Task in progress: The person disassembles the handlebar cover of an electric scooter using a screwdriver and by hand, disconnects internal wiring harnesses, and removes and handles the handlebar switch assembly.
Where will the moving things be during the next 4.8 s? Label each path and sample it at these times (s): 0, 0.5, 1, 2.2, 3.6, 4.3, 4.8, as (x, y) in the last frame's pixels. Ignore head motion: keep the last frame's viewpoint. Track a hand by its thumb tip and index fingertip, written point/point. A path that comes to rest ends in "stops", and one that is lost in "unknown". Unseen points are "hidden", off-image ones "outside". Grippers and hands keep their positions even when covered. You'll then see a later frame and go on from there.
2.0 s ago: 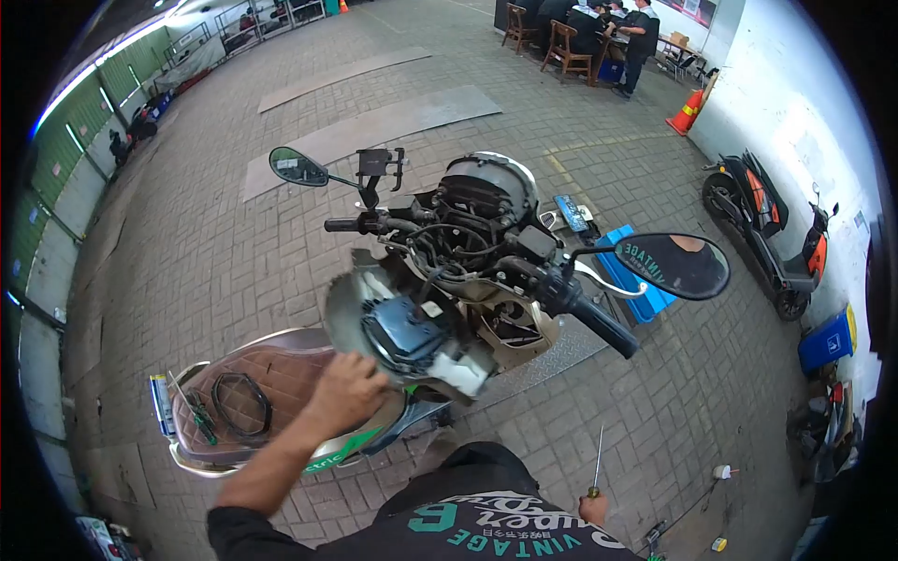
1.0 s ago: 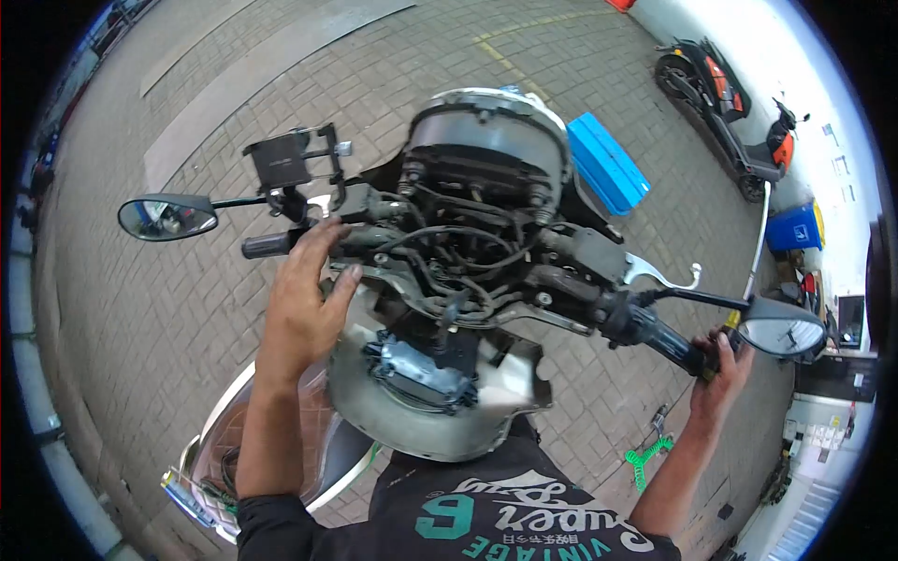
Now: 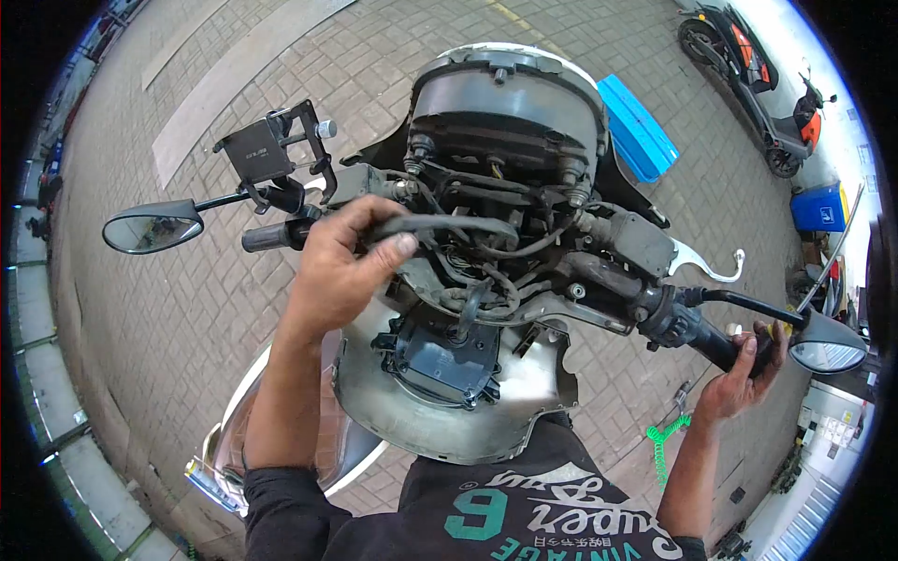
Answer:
grey sleeved wiring harness: (456, 245) (468, 284) (488, 291) (488, 261) (480, 313) (502, 306) (491, 325)
left hand: (413, 249)/(408, 231) (423, 348)/(434, 294) (442, 331)/(454, 306) (483, 176)/(486, 172) (396, 354)/(412, 309) (480, 297)/(495, 269) (464, 458)/(450, 413)

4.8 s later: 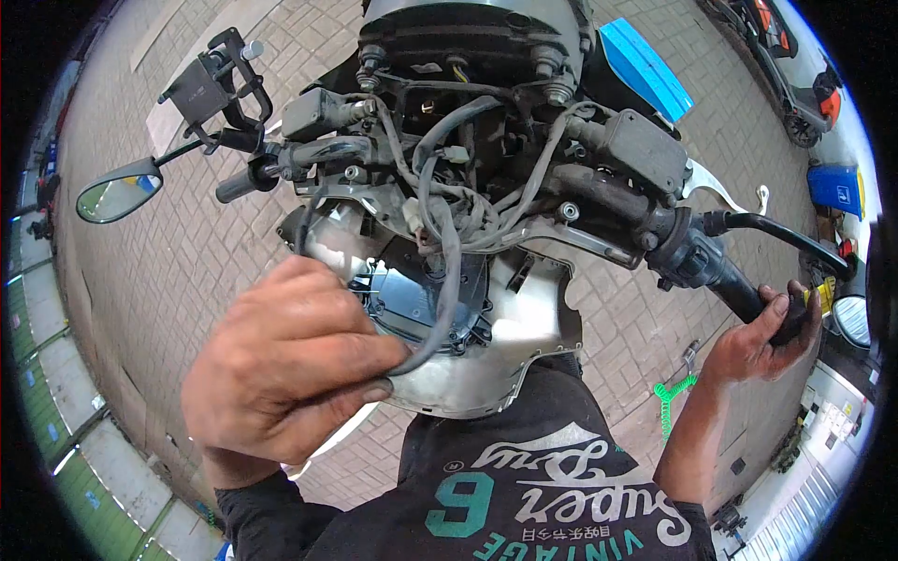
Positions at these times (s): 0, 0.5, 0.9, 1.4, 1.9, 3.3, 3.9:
grey sleeved wiring harness: (449, 245) (460, 246) (468, 221) (455, 231) (471, 213) (441, 195) (453, 202)
left hand: (397, 417)/(384, 356) (402, 417)/(430, 397) (459, 122)/(435, 113) (390, 273)/(433, 238) (416, 267)/(452, 229) (431, 133)/(427, 133) (437, 209)/(444, 186)

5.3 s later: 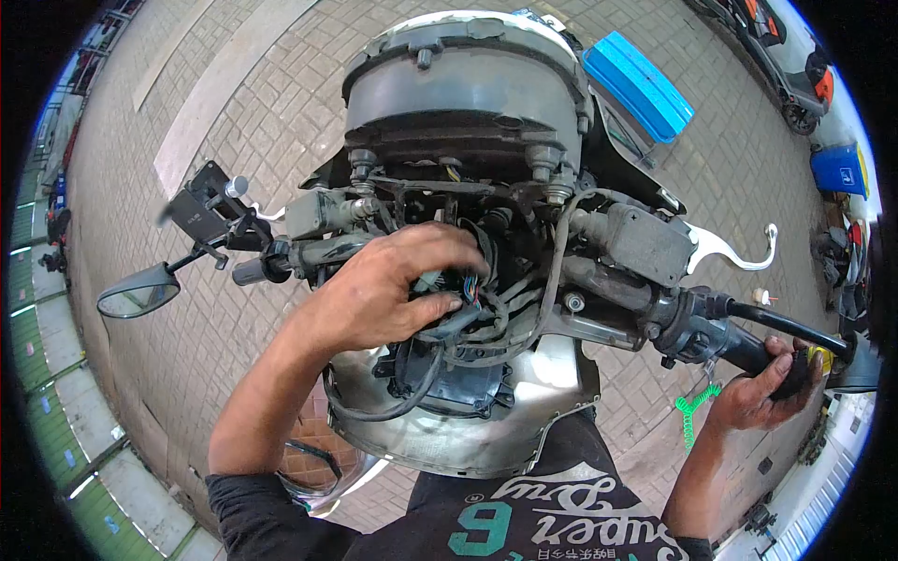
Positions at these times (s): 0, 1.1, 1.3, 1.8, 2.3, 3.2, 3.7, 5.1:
grey sleeved wiring harness: (460, 314) (460, 300) (458, 297) (472, 301) (470, 319) (528, 383) (473, 331) (440, 352)
left hand: (448, 305)/(477, 264) (436, 288)/(440, 269) (433, 279)/(436, 262) (466, 255)/(461, 219) (483, 288)/(460, 250) (543, 367)/(521, 332) (445, 315)/(447, 255) (481, 287)/(480, 273)

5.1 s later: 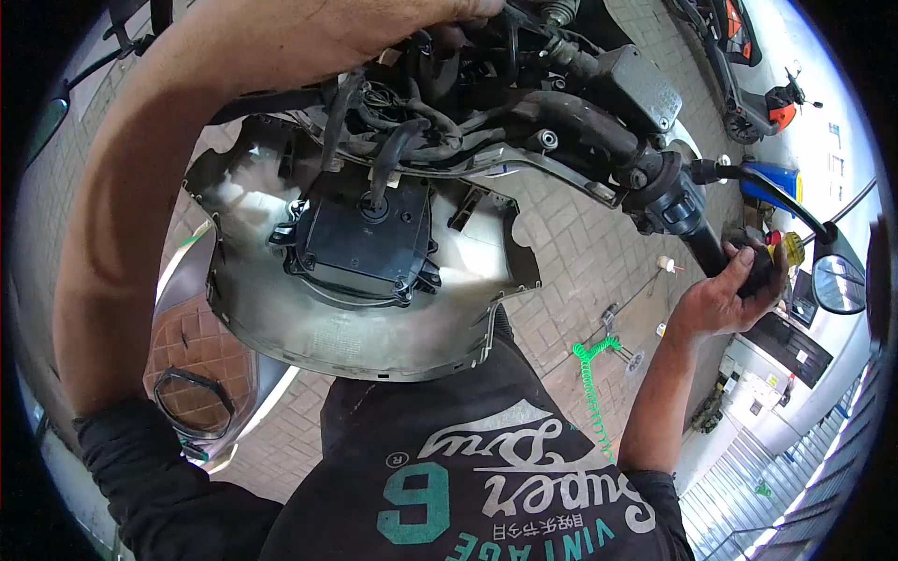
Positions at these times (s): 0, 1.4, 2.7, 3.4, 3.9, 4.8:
yellow and black handled screwdriver: (793, 250) (791, 251) (790, 251) (778, 261) (787, 265) (788, 265)
grey sleeved wiring harness: (407, 119) (428, 109) (457, 131) (443, 122) (448, 113) (435, 123)
left hand: (511, 7)/(496, 13) (468, 4)/outside (457, 98)/(475, 36) (459, 38)/(477, 21) (489, 18)/outside (396, 91)/(350, 68)

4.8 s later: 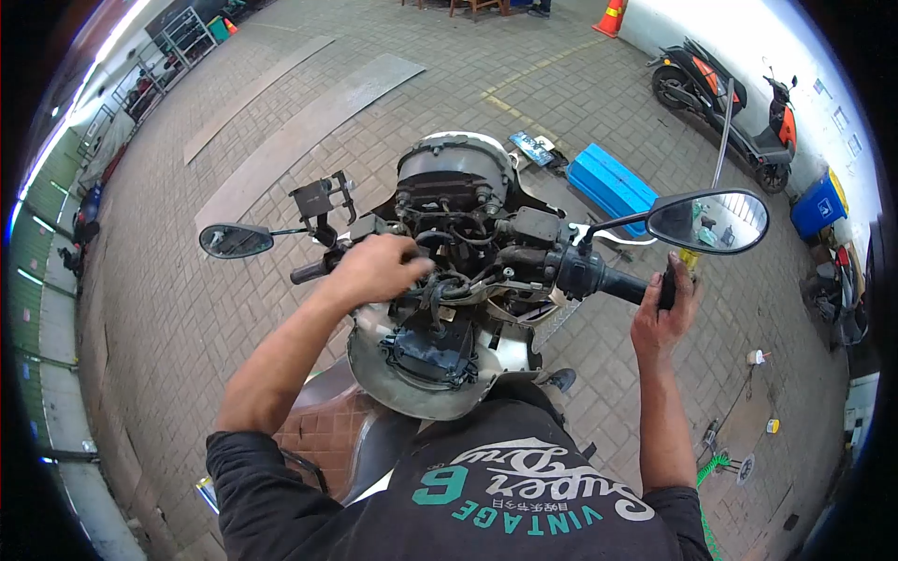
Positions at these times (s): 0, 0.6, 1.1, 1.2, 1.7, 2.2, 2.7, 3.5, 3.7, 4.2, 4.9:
grey sleeved wiring harness: (443, 278) (431, 276) (437, 260) (436, 258) (423, 263) (425, 266) (431, 270) (440, 270) (444, 270) stops
left hand: (424, 267)/(410, 260) (361, 222)/(364, 224) (404, 213)/(405, 201) (404, 208)/(406, 195) (385, 213)/(386, 199) (397, 223)/(394, 216) (419, 247)/(419, 239) (440, 237)/(431, 227) (441, 251)/(432, 235) (434, 253)/(429, 242) (439, 236)/(425, 242)

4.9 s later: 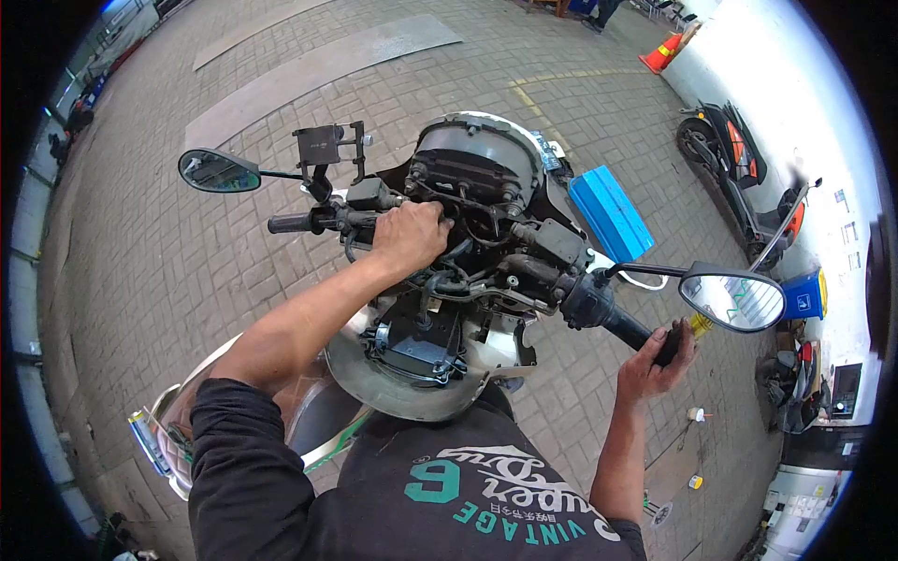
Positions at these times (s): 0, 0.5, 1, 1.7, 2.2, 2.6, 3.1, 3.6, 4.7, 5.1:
yellow and black handled screwdriver: (700, 324) (702, 323) (700, 325) (701, 323) (703, 319) (701, 312) (696, 306) (691, 308) (696, 307) (700, 322)
grey sleeved wiring harness: (449, 262) (444, 263) (432, 258) (448, 251) (443, 241) (437, 241) (445, 236) stops
left hand: (449, 221)/(431, 222) (445, 234)/(441, 212) (425, 230)/(428, 216) (455, 281)/(472, 275) (438, 293)/(469, 274) (440, 292)/(474, 269) (445, 286)/(481, 278) (467, 281)/(483, 285) (480, 282)/(477, 276) (477, 278)/(470, 281)
right hand: (660, 334)/(682, 324) (662, 334)/(685, 323) (662, 336)/(686, 324) (665, 335)/(687, 322) (666, 336)/(689, 323) (664, 336)/(688, 321) (664, 330)/(684, 314) (661, 329)/(682, 312) (659, 337)/(683, 318) (657, 355)/(686, 338)

